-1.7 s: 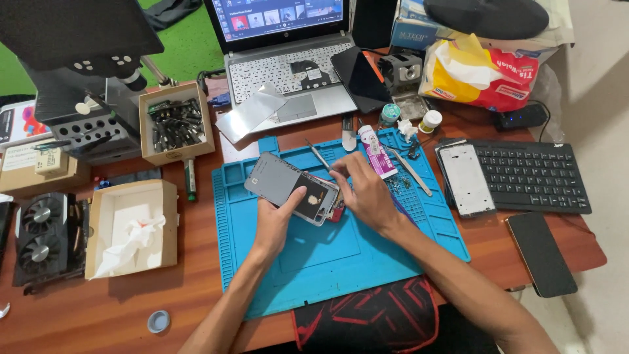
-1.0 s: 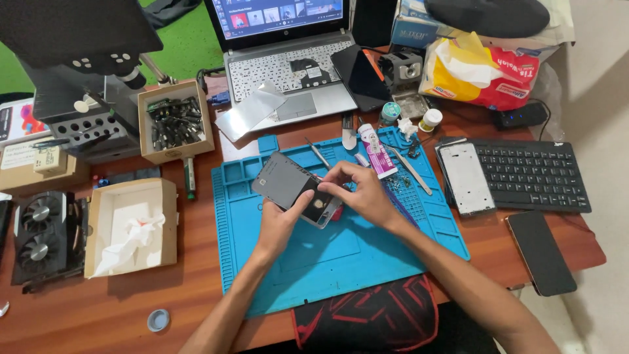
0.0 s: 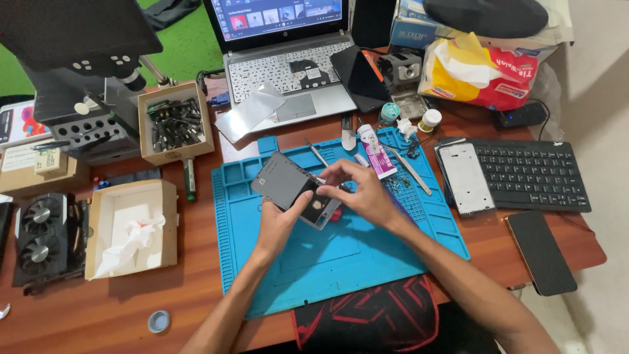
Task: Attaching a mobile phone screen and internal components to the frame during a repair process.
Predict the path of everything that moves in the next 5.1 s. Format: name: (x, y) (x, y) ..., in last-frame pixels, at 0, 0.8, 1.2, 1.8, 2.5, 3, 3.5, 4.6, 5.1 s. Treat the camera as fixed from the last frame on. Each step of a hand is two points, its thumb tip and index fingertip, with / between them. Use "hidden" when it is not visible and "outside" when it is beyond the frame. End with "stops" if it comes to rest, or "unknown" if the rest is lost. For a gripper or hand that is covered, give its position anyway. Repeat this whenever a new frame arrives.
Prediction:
gray and black phone screen panel: (296, 191) (295, 188) (297, 190) (297, 189) (301, 191) (299, 189) (296, 188) (303, 193) (309, 195)
left hand: (311, 195)/(303, 174) (319, 188)/(320, 185) (323, 190)/(323, 193) (322, 190)/(319, 205) (323, 197)/(322, 201) (322, 189)/(315, 205) (324, 186)/(316, 202) (324, 199)/(322, 191) (330, 204)/(329, 197)
right hand: (317, 191)/(320, 178) (320, 186)/(317, 182) (321, 186)/(321, 187) (326, 191)/(325, 188) (326, 193)/(330, 194) (319, 186)/(321, 189) (321, 187)/(319, 185) (319, 187)/(314, 188) (315, 185)/(325, 190)

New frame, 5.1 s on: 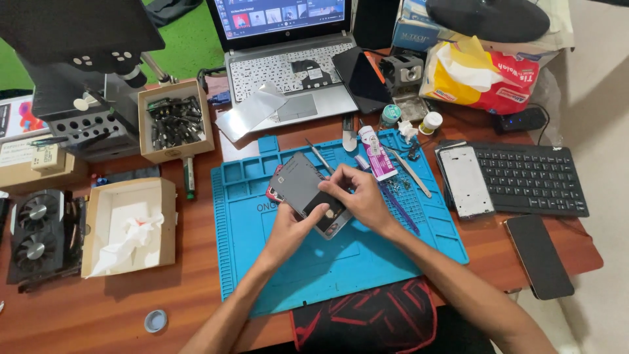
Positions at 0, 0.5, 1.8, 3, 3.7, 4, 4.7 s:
gray and black phone screen panel: (311, 195) (309, 190) (325, 195) (300, 187) (305, 190) stops
left hand: (331, 204)/(330, 197) (319, 198)/(320, 199) (325, 206)/(333, 182) (309, 195)/(313, 197) (314, 196)/(319, 203) (317, 201)/(321, 206) (311, 201)/(316, 205)
right hand: (317, 185)/(326, 190) (324, 184)/(326, 190) (325, 200)/(334, 197) (332, 172)/(330, 163) (318, 190)/(319, 187) (327, 192)/(327, 190) (330, 189)/(339, 196)

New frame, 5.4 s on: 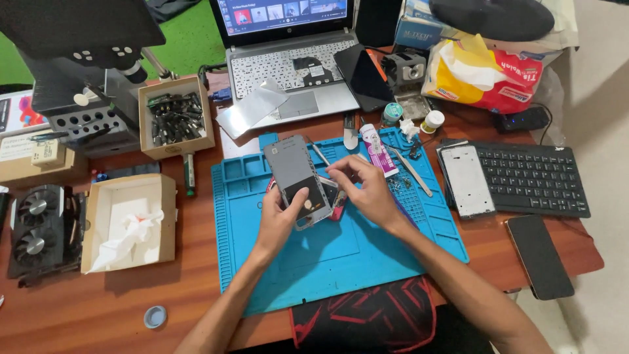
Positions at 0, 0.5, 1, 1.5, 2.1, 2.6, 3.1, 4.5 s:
gray and black phone screen panel: (298, 183) (304, 185) (311, 187) (311, 186) (306, 186) (310, 189) (314, 190) (307, 186)
left hand: (309, 186)/(314, 187) (315, 193)/(319, 194) (318, 198)/(323, 203) (317, 198)/(321, 206) (316, 194)/(321, 205) (319, 198)/(321, 209) (323, 200)/(325, 213) (319, 190)/(325, 199)
right hand: (328, 172)/(328, 171) (323, 185)/(324, 187) (326, 193)/(331, 194) (327, 191)/(331, 194) (323, 184)/(323, 189) (326, 182)/(326, 190) (329, 189)/(332, 192) (323, 183)/(322, 187)

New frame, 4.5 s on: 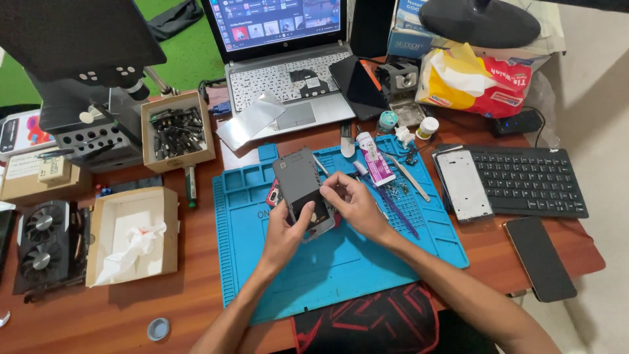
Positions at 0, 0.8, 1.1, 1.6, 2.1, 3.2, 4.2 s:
left hand: (316, 198)/(322, 206) (319, 207)/(320, 219) (318, 207)/(319, 219) (316, 198)/(320, 209) (313, 197)/(320, 205) (312, 206)/(317, 211) (315, 200)/(320, 200)
right hand: (320, 190)/(319, 195) (328, 198)/(329, 197) (328, 200)/(329, 197) (324, 198)/(325, 194) (317, 190)/(317, 194) (326, 199)/(326, 200) (318, 189)/(324, 201)

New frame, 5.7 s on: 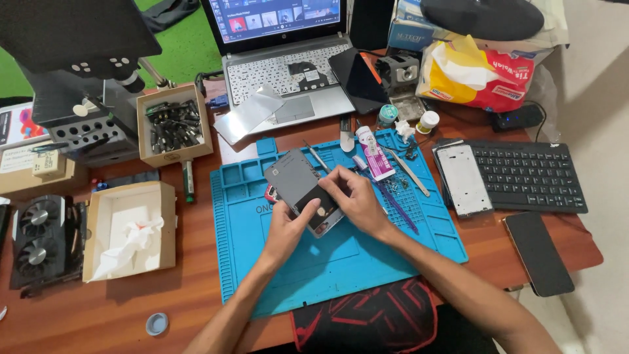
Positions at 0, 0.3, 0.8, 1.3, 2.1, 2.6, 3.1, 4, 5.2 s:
left hand: (320, 199)/(322, 206) (317, 191)/(318, 200) (327, 204)/(329, 211) (315, 192)/(318, 198) (312, 197)/(318, 203) (312, 201)/(317, 203) (314, 201)/(319, 206) (311, 197)/(316, 193) (313, 201)/(320, 196)
right hand: (317, 181)/(319, 192) (319, 184)/(314, 183) (317, 180)/(323, 188) (317, 184)/(320, 190) (322, 186)/(322, 189) (320, 189)/(322, 190) (325, 191)/(327, 194) (317, 185)/(317, 189) (324, 192)/(327, 194)

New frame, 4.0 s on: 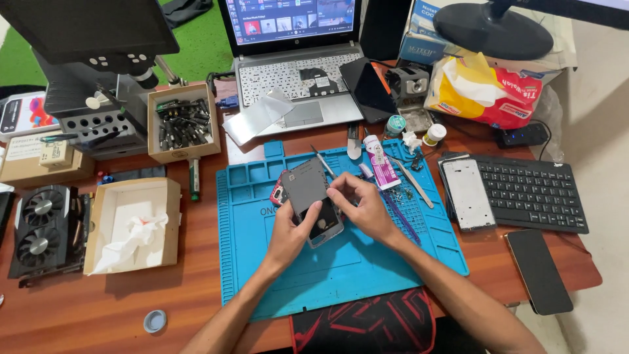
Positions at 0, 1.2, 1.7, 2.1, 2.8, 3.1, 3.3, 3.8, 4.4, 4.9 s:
right hand: (326, 191)/(326, 195) (332, 198)/(334, 200) (327, 193)/(327, 197) (326, 189)/(325, 195) (328, 195)/(327, 196) (335, 197)/(334, 202) (336, 203)/(337, 201) (337, 202)/(339, 201) (336, 201)/(333, 198) (329, 195)/(328, 194)

